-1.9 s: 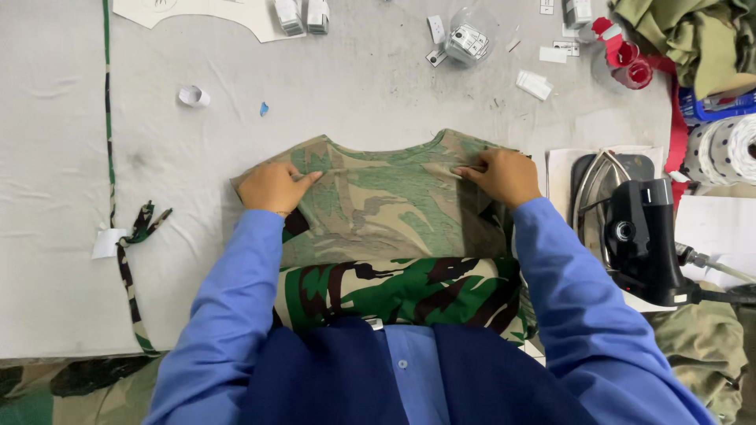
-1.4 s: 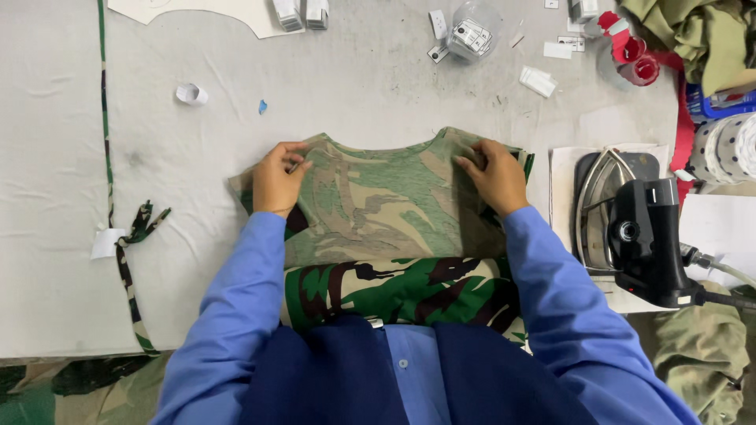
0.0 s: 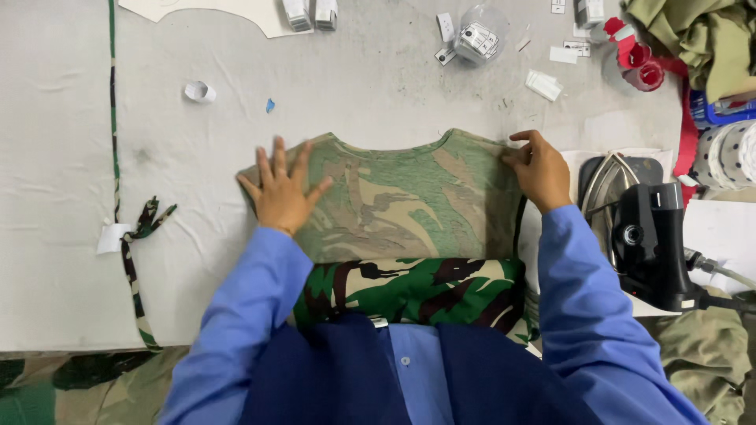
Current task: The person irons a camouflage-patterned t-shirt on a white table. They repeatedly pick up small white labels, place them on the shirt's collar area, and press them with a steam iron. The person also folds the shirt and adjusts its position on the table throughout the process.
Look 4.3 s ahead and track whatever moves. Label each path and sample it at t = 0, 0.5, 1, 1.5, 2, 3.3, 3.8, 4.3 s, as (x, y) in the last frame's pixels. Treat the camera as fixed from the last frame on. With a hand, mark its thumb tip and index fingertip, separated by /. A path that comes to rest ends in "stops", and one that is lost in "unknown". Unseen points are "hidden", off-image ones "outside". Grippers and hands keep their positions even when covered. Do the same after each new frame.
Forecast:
small white label: hidden hidden hidden hidden (479, 38) (393, 187) stops
left hand: (328, 181)/(307, 143) (334, 192)/(320, 153) (331, 181)/(309, 140) (269, 183)/(262, 178) (262, 189)/(270, 181) (364, 215)/(360, 195) (367, 181)/(324, 146) (380, 192)/(322, 150)
right hand: (507, 162)/(515, 143) (479, 129)/(500, 105) (474, 44)/(477, 41) (475, 44)/(483, 32) (483, 44)/(478, 42) (397, 199)/(397, 180) (403, 191)/(430, 181) (404, 192)/(431, 182)

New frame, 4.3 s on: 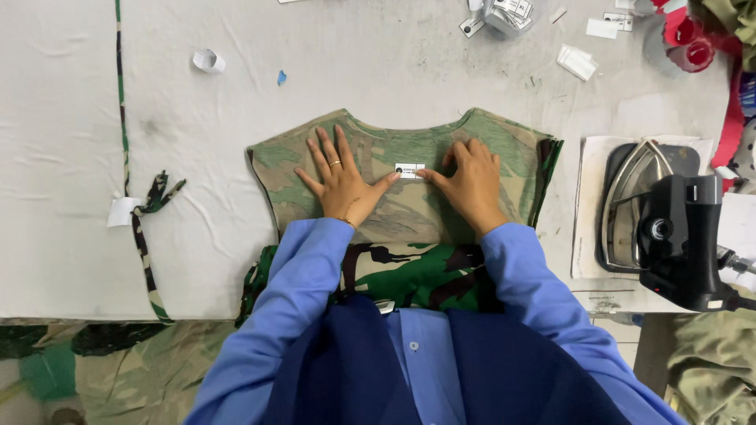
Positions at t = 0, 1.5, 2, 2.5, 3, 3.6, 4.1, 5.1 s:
black steam iron: (667, 230) (385, 175) (652, 214) (672, 225) stops
camouflage shirt panel: (408, 275) (408, 275) (408, 275) (401, 287) (402, 291) (401, 291) (402, 290) (412, 295)
left hand: (396, 176)/(337, 128) (275, 144)/(275, 136) (280, 144)/(273, 136) (415, 289)/(412, 278) (428, 324)/(418, 298) (419, 323)/(414, 314) (416, 312)/(419, 306) (358, 314)/(350, 282)
right hand: (420, 176)/(449, 167) (336, 187)/(348, 156) (664, 154)/(701, 149) (418, 313)/(423, 303) (437, 302)/(440, 305) (447, 334)/(444, 323) (456, 335)/(446, 323) (487, 313)/(492, 288)

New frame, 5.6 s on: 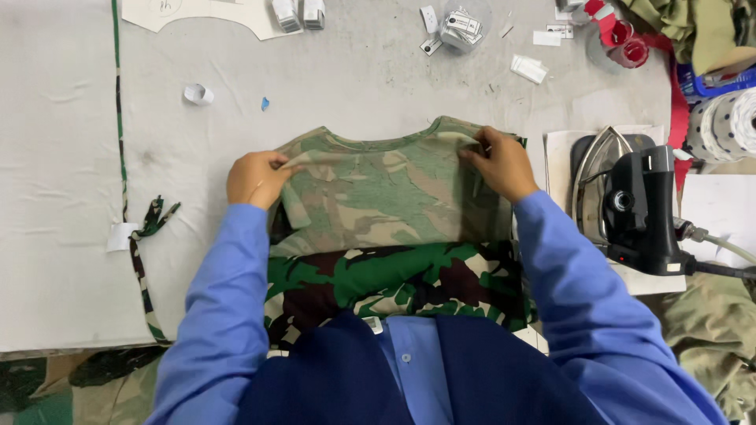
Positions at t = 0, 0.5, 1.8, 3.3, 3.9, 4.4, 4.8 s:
small white label: hidden hidden hidden (472, 19) (395, 158) (388, 192) (387, 190)
left hand: (298, 170)/(288, 163) (306, 143)/(302, 141) (353, 182)/(334, 144) (358, 199)/(339, 160) (320, 181)/(309, 163) (351, 177)/(314, 148) (371, 184)/(321, 148)
right hand: (464, 155)/(476, 144) (492, 146)/(491, 130) (475, 37)/(472, 38) (458, 34)/(468, 9) (394, 166)/(392, 150) (400, 187)/(421, 178) (395, 195)/(423, 181)

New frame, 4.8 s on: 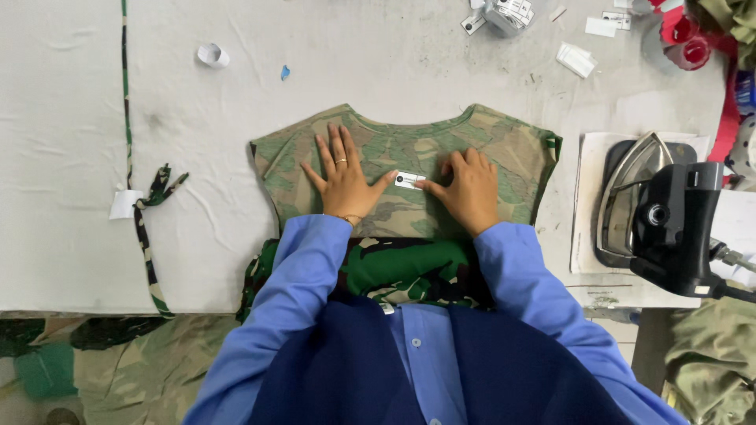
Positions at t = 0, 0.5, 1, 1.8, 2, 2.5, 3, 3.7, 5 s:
black steam iron: (661, 218) (661, 218) (661, 218) (666, 222) (630, 203) (389, 168) (652, 217) (664, 219) (664, 219)
camouflage shirt panel: (408, 272) (408, 272) (408, 272) (408, 272) (408, 272) (408, 272) (408, 272) (399, 293) (423, 203)
left hand: (395, 173)/(344, 130) (398, 175)/(342, 125) (397, 177)/(343, 124) (317, 150)/(303, 125) (308, 144)/(298, 128) (278, 143)/(266, 124) (304, 154)/(268, 127) (409, 298)/(402, 296) (328, 162)/(319, 161)
right hand: (418, 187)/(449, 175) (421, 174)/(450, 164) (422, 175)/(449, 167) (681, 184)/(715, 195) (611, 166)/(650, 163) (354, 187)/(373, 154) (670, 172)/(696, 187) (407, 315)/(412, 290) (514, 169)/(534, 158)

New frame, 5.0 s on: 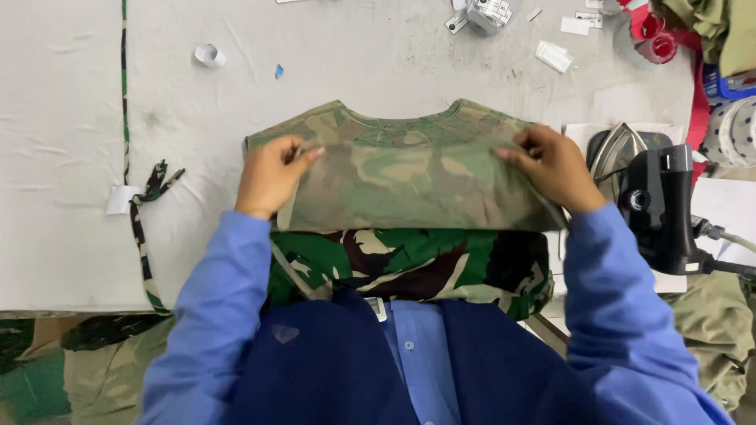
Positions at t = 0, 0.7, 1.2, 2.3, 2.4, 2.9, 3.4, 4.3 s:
camouflage shirt panel: (411, 189) (400, 174) stops
left hand: (319, 153)/(310, 153) (330, 107)/(325, 110) (343, 128)/(336, 98) (293, 169)/(278, 169) (288, 163)/(275, 169) (290, 157)/(274, 154) (296, 155)/(278, 153) (314, 148)/(312, 133)
right hand: (497, 157)/(515, 147) (486, 113)/(495, 113) (490, 132)/(510, 115) (455, 147)/(467, 110) stops

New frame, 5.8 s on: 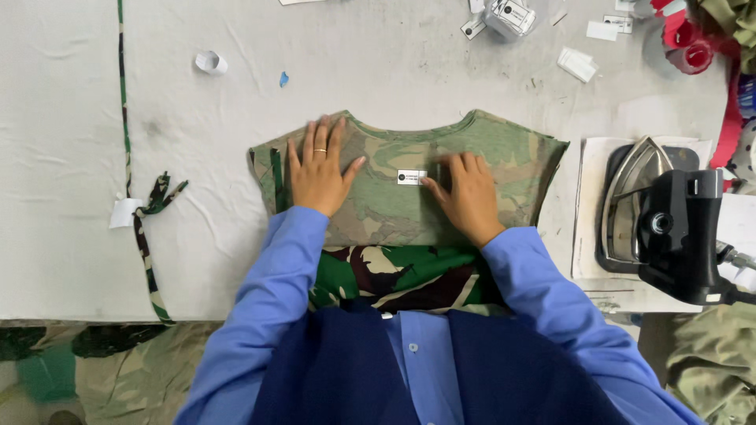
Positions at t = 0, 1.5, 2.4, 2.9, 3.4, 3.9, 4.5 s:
black steam iron: (665, 226) (665, 226) (376, 176) (646, 222) (660, 237) stops
camouflage shirt panel: (402, 276) (402, 276) (402, 276) (402, 276) (397, 284) (402, 289) (409, 196)
left hand: (363, 161)/(341, 122) (397, 178)/(346, 133) (280, 154)/(261, 158) (277, 152)/(262, 155) (418, 318)/(405, 291) (385, 294)/(390, 286) (318, 160)/(302, 152)
right hand: (424, 182)/(442, 166) (444, 180)/(468, 157) (334, 193)/(327, 156) (667, 170)/(694, 178) (412, 297)/(425, 292) (436, 312)/(438, 306) (511, 176)/(531, 162)

